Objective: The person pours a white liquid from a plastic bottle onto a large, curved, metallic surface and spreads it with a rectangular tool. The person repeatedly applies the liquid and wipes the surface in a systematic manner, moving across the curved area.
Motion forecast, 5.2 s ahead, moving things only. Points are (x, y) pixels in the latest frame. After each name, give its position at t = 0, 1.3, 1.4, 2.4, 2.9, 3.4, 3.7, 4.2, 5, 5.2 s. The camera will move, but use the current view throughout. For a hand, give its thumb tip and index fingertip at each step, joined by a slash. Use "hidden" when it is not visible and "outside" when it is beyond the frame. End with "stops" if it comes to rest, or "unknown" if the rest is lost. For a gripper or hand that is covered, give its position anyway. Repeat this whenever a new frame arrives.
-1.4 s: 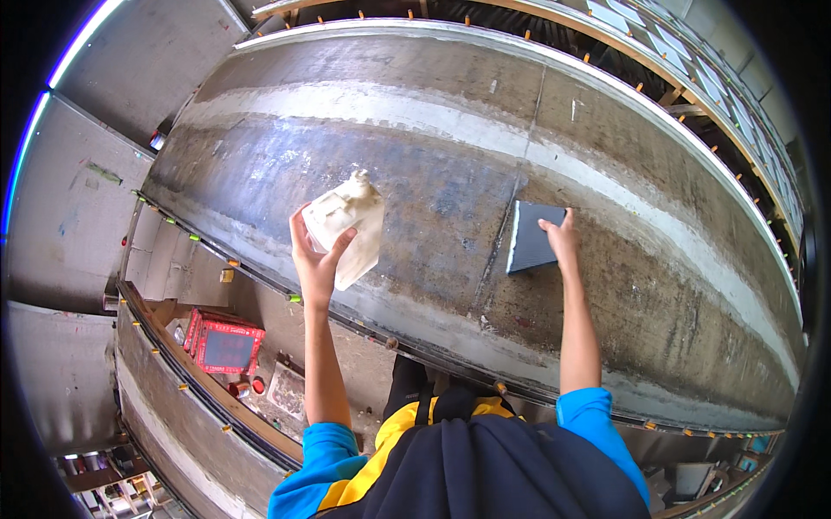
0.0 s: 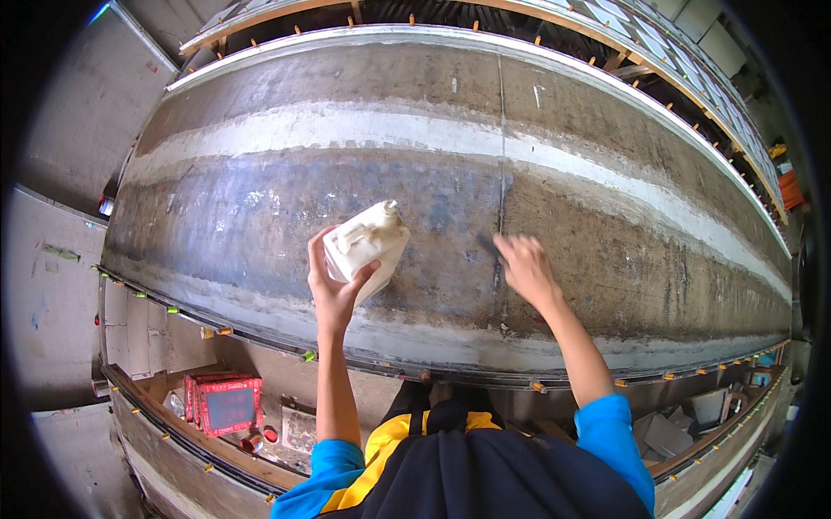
white plastic bottle: (367, 248) (379, 253) (382, 254) (482, 256) (584, 246) (474, 203) (483, 179) (535, 169) (454, 161) (447, 153)
dark rectangular scraper: (490, 245) (480, 324) (488, 323) (629, 302) (669, 333) (659, 306) (655, 301) (654, 310) (560, 195) (604, 198)
left hand: (381, 261)/(337, 228) (390, 270)/(354, 224) (391, 271)/(355, 224) (503, 298)/(534, 287) (596, 283)/(617, 279) (507, 239)/(534, 214) (517, 208)/(541, 175) (565, 202)/(586, 176) (462, 174)/(436, 133) (459, 167)/(428, 128)
right hand: (513, 249)/(501, 237) (495, 322)/(491, 307) (498, 323)/(497, 305) (638, 296)/(648, 290) (679, 331)/(684, 330) (670, 304)/(675, 302) (667, 300)/(675, 295) (665, 306)/(673, 305) (559, 205)/(569, 186) (601, 205)/(615, 197)

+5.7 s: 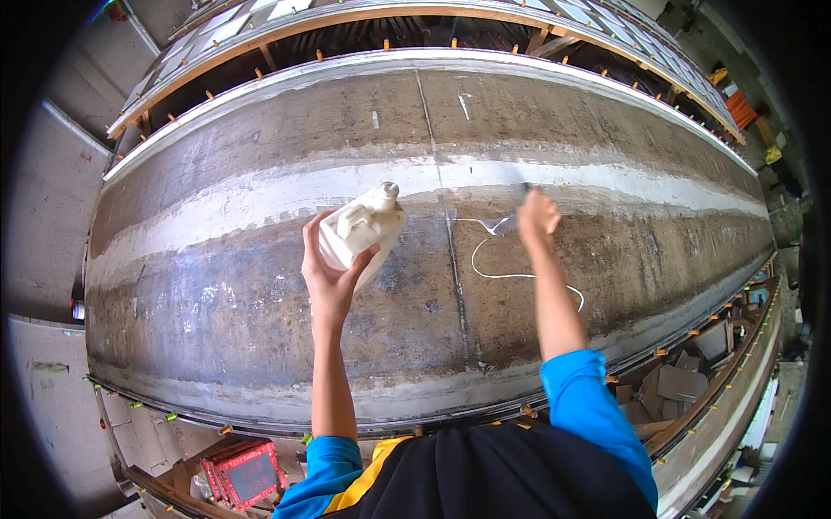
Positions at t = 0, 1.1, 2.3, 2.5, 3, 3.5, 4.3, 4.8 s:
white plastic bottle: (362, 231) (356, 279) (335, 284) (320, 278) (339, 267) (368, 271) (375, 308) (396, 329)
dark rectangular scraper: (525, 192) (449, 259) (443, 195) (449, 214) (466, 224) (498, 240) (511, 292) (500, 258)
left hand: (380, 249)/(332, 212) (377, 293)/(321, 269) (355, 299)/(302, 268) (340, 295)/(290, 266) (359, 285)/(310, 251) (386, 289)/(340, 250) (391, 321)/(340, 289) (415, 339)/(359, 325)
right hand: (530, 199)/(531, 201) (470, 255)/(458, 250) (448, 209)/(454, 180) (459, 224)/(454, 199) (481, 236)/(468, 217) (524, 249)/(503, 238) (512, 297)/(508, 272) (495, 259)/(473, 220)

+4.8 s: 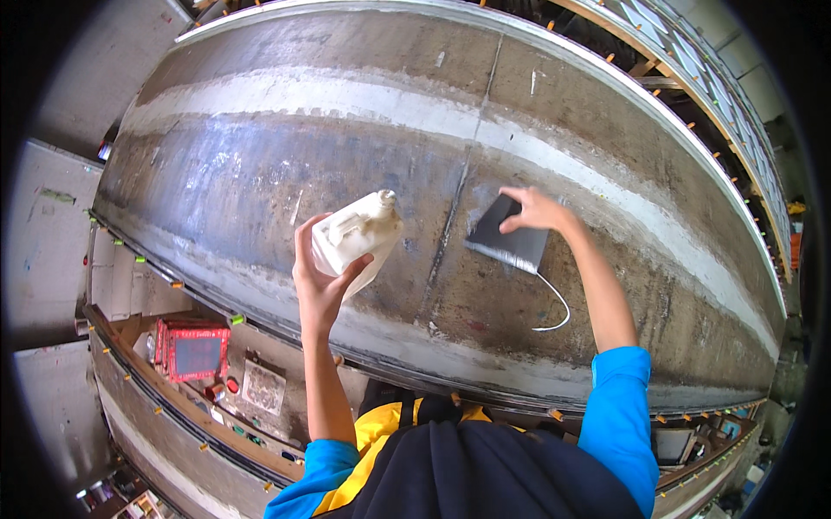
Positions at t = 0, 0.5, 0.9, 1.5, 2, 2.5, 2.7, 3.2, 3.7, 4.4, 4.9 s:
white plastic bottle: (358, 237) (383, 248) (379, 244) (379, 226) (373, 227) (367, 230) (355, 225) (345, 227) (328, 229) (355, 225) (423, 252)
dark rectangular scraper: (508, 235) (478, 255) (445, 235) (530, 272) (546, 270) (530, 243) (456, 247) (491, 192) (490, 176) (504, 253) (561, 298)
left hand: (373, 256)/(326, 217) (399, 263)/(347, 226) (398, 258)/(343, 223) (387, 248)/(351, 201) (377, 250)/(350, 192) (371, 256)/(345, 196) (360, 251)/(333, 194) (348, 256)/(318, 203) (336, 257)/(300, 209) (363, 254)/(334, 195) (422, 276)/(408, 210)
right hand: (502, 232)/(498, 186) (510, 252)/(485, 244) (467, 220)/(443, 213) (536, 297)/(545, 281) (539, 286)/(553, 277) (526, 256)/(535, 240) (457, 274)/(456, 254) (500, 215)/(495, 190) (496, 186)/(509, 162) (502, 273)/(509, 254) (553, 318)/(567, 304)

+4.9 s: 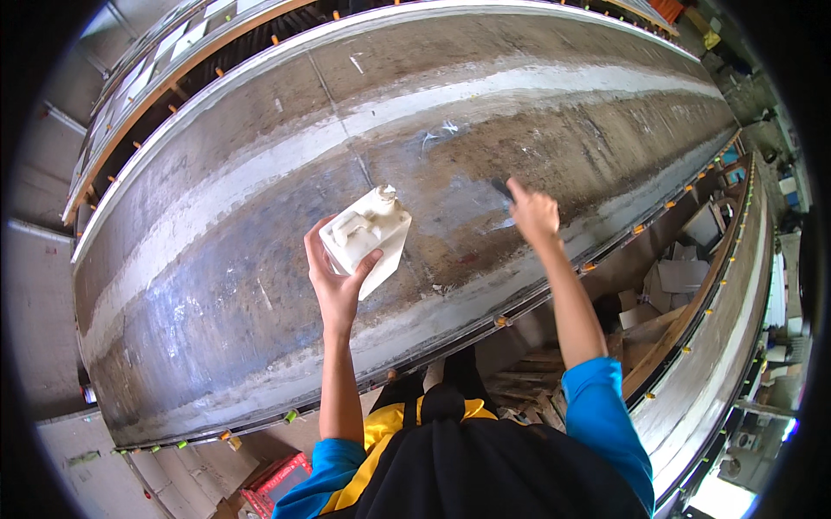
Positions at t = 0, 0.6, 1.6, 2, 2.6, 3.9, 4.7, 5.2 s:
white plastic bottle: (367, 236) (352, 238) (344, 266) (373, 230) (360, 246) (299, 315) (318, 305) (307, 286)
dark rectangular scraper: (503, 189) (427, 253) (527, 232) (535, 241) (442, 243) (444, 280) (433, 246) (417, 243)
left hand: (382, 252)/(332, 219) (363, 249)/(311, 223) (408, 280)/(407, 231) (406, 257)/(437, 237) (373, 251)/(341, 208) (322, 322)/(258, 317) (338, 309)/(275, 306) (326, 293)/(270, 279)
right hand: (511, 208)/(511, 189) (439, 256)/(436, 249) (526, 222)/(539, 197) (536, 237)/(559, 211) (457, 256)/(446, 241) (466, 271)/(443, 264) (449, 235)/(428, 238) (436, 243)/(415, 237)

